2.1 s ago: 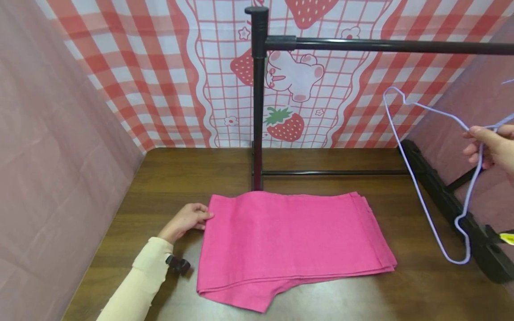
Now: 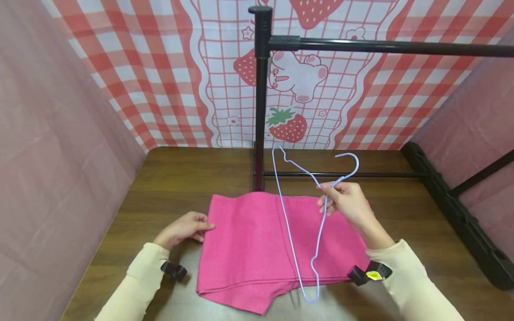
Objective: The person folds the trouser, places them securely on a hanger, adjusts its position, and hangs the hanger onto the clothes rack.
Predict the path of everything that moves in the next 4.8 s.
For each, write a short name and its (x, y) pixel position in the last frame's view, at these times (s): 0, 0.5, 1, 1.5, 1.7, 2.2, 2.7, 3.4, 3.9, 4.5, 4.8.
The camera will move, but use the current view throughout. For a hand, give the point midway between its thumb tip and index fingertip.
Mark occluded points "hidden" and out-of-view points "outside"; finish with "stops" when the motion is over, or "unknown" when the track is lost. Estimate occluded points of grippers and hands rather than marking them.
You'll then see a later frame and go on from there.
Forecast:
pink folded trousers: (289, 243) (289, 243) (289, 243) (289, 243) (289, 243) (289, 243) (290, 244) (291, 245) (291, 247) (308, 260) (309, 259)
lavender wire hanger: (321, 196) (311, 208) (303, 215) (300, 220) (300, 220) (298, 220) stops
left hand: (218, 228) (219, 227) (218, 227) (220, 229) (222, 230) (224, 218) (241, 206) (253, 201) (268, 211) (283, 222) (288, 230)
right hand: (324, 187) (314, 200) (306, 207) (303, 211) (302, 211) (300, 212) (299, 213) (299, 214) (299, 213) (297, 211) (295, 210)

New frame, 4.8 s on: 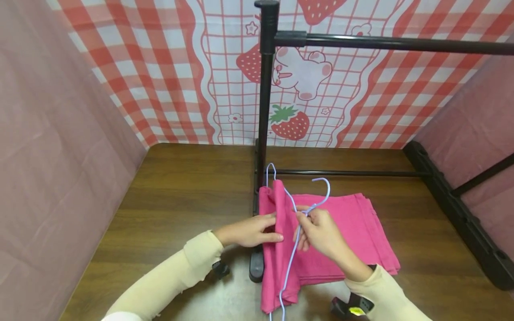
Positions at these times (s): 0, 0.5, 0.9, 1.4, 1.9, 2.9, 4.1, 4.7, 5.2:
pink folded trousers: (312, 259) (313, 259) (314, 259) (324, 243) stops
lavender wire hanger: (298, 219) (295, 220) (295, 219) (295, 220) (290, 221) (274, 223) (253, 224) stops
left hand: (290, 229) (291, 226) (283, 220) (280, 218) (276, 213) (256, 198) (258, 195) (263, 199) (263, 200)
right hand: (298, 209) (294, 210) (294, 211) (294, 211) (289, 218) (274, 231) (256, 237) stops

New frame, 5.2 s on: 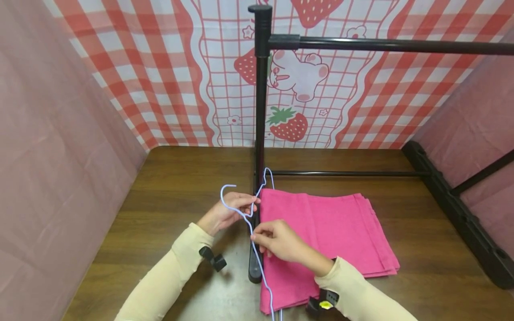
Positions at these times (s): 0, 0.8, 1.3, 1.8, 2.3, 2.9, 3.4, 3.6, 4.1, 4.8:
pink folded trousers: (323, 243) (323, 243) (317, 247) (317, 247) (313, 241) (304, 236) (294, 220) (300, 214) (317, 222) (326, 226)
left hand: (262, 200) (263, 200) (263, 202) (265, 202) (266, 201) (270, 200) (274, 199) (270, 194) (265, 191) (272, 189)
right hand: (257, 239) (311, 212) (313, 229) (307, 230) (305, 219) (288, 204) (287, 179) (306, 170) (337, 181) (357, 189)

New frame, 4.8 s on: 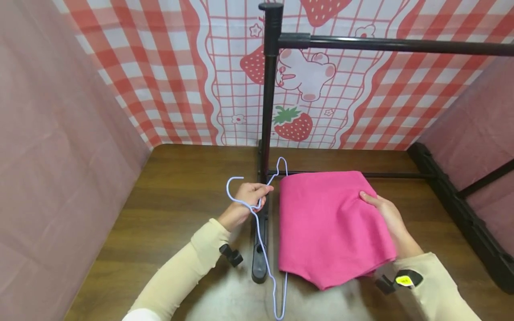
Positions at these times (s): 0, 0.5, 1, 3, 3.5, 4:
pink folded trousers: (333, 227) (329, 225) hidden (325, 235) stops

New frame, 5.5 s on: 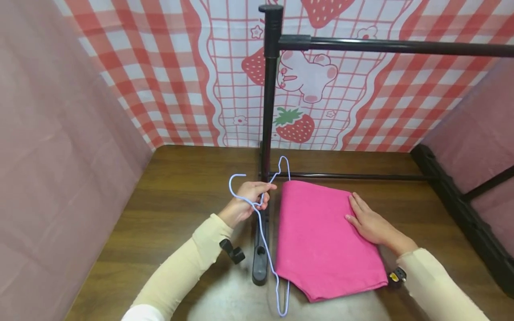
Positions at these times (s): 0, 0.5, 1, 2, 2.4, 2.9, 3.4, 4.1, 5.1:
pink folded trousers: (328, 240) (328, 240) (328, 240) (328, 240) (328, 240) (328, 240) (328, 240) (319, 238) (335, 193)
lavender wire hanger: (260, 216) (262, 214) (263, 213) (271, 213) (272, 212) (276, 212) (279, 209) (309, 178) (379, 94)
left hand: (278, 186) (279, 185) (278, 186) (283, 186) (285, 186) (287, 185) (290, 179) (304, 154) (336, 84)
right hand: (350, 206) (355, 212) (347, 221) (309, 228) (285, 238) (276, 235) (278, 235) (307, 205) (388, 137)

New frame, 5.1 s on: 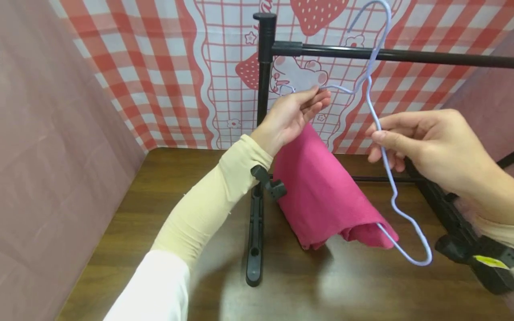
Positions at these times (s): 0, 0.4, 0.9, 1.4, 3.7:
pink folded trousers: (325, 192) (327, 181) (336, 172) (338, 176) (397, 195)
lavender wire hanger: (365, 98) (376, 93) (374, 78) (373, 87) (458, 121)
left hand: (326, 89) (325, 82) (319, 83) (320, 93) (248, 180)
right hand: (374, 138) (394, 127) (400, 103) (397, 108) (483, 135)

